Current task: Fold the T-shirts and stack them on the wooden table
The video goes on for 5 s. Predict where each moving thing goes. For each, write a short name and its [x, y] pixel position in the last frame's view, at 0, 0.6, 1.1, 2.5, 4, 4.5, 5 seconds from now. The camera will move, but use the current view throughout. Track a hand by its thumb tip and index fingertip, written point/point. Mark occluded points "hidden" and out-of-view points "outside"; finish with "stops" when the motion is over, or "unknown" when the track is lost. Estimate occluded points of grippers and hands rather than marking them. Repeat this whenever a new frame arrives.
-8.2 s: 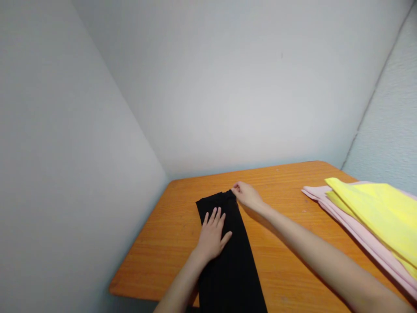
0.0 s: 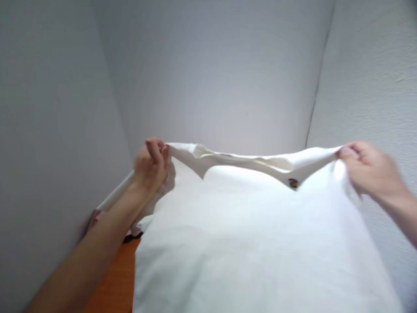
white T-shirt: [257, 235] [238, 249] [236, 244] [241, 263] [224, 267] [221, 267] [221, 254]
left hand: [168, 148]/[160, 141] [211, 222]/[207, 213] [219, 211]/[215, 203] outside unknown
right hand: [325, 157]/[322, 159] [258, 220]/[259, 214] [249, 200]/[250, 197] unknown

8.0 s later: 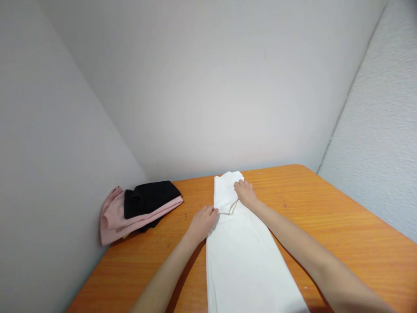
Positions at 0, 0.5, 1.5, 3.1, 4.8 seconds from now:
white T-shirt: [242, 248] [244, 265] [249, 282] [273, 233] [313, 212]
black T-shirt with logo: [150, 197] [150, 197] [150, 197] [150, 197] [183, 238]
left hand: [212, 218]/[220, 213] [220, 240]/[222, 222] [211, 312]/[208, 288] [262, 278]/[265, 258] [219, 287]/[222, 286]
right hand: [236, 189]/[236, 187] [248, 257]/[237, 232] unknown

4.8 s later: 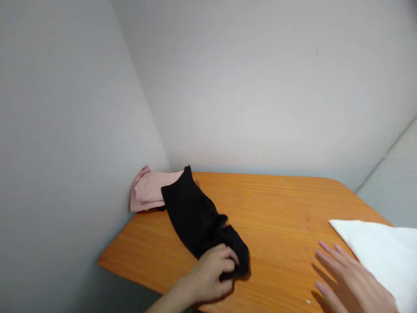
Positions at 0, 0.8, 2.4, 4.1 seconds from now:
black T-shirt with logo: [202, 222] [208, 239] [273, 249] [278, 260]
left hand: [229, 277]/[233, 277] [155, 297]/[157, 303] [174, 163]/[174, 166] outside

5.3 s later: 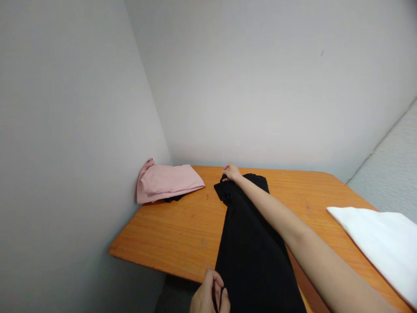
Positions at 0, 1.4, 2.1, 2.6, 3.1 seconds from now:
black T-shirt with logo: [253, 248] [244, 237] [249, 242] [245, 247] [260, 276]
right hand: [221, 172]/[223, 172] [216, 223]/[228, 209] outside outside [335, 303]/[309, 304]

